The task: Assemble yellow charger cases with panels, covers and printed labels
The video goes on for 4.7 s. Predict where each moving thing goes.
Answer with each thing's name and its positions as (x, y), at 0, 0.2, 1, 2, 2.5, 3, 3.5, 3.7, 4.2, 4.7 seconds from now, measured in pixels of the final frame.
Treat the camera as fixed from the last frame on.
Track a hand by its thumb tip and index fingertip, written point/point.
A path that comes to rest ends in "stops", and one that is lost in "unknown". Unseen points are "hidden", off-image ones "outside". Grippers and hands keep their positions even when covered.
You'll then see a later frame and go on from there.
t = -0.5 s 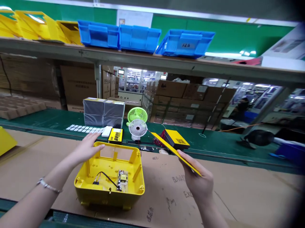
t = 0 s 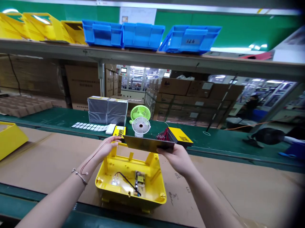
yellow QR-code panel with wire: (148, 144) (141, 145) (140, 152) (142, 160) (141, 161) (142, 161) (144, 161) (144, 160) (146, 156) (145, 157)
yellow charger case: (131, 179) (143, 189) (149, 191) (151, 190) (150, 190) (150, 190) (151, 194) (150, 193) (145, 170) (146, 171)
left hand: (119, 142)/(121, 138) (126, 144)/(128, 141) unknown
right hand: (158, 149)/(156, 146) (151, 147)/(149, 143) (151, 154)/(142, 139) (128, 167)/(132, 170) (139, 169)/(126, 165) (153, 159)/(150, 155) (162, 158)/(160, 160) (164, 157)/(162, 159) (166, 174)/(164, 171) (154, 158)/(156, 145)

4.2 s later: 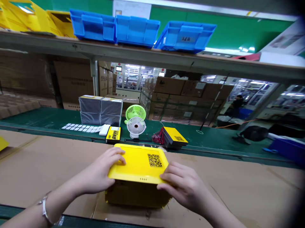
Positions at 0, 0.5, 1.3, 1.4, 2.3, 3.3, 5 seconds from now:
yellow printed label cover: (113, 133) (113, 133) (112, 136) (104, 130) outside (139, 214) (115, 166)
label backing paper: hidden hidden hidden hidden outside (142, 208) hidden
left hand: (113, 177)/(125, 165) (134, 154)/(130, 144) (106, 141)/(108, 141) (102, 135)/(104, 135) (145, 194)/(144, 170) (138, 192)/(153, 181) (101, 138)/(126, 135)
right hand: (162, 180)/(160, 177) (150, 162)/(151, 147) (153, 151)/(151, 148) (152, 152)/(151, 148) (143, 180)/(142, 182) (154, 181)/(150, 175) unknown

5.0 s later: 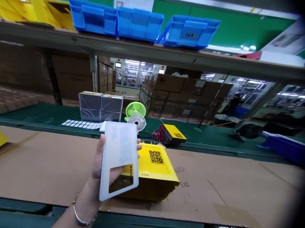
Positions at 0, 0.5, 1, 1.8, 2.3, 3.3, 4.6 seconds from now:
yellow printed label cover: (120, 160) (107, 162) (139, 174) (149, 160) (145, 157) (146, 156) (144, 157)
left hand: (105, 134)/(129, 131) (90, 137)/(113, 129) (112, 149)/(122, 136) (142, 180)/(144, 144) (143, 177)/(140, 148) (146, 174)/(141, 148) (125, 167)/(124, 139)

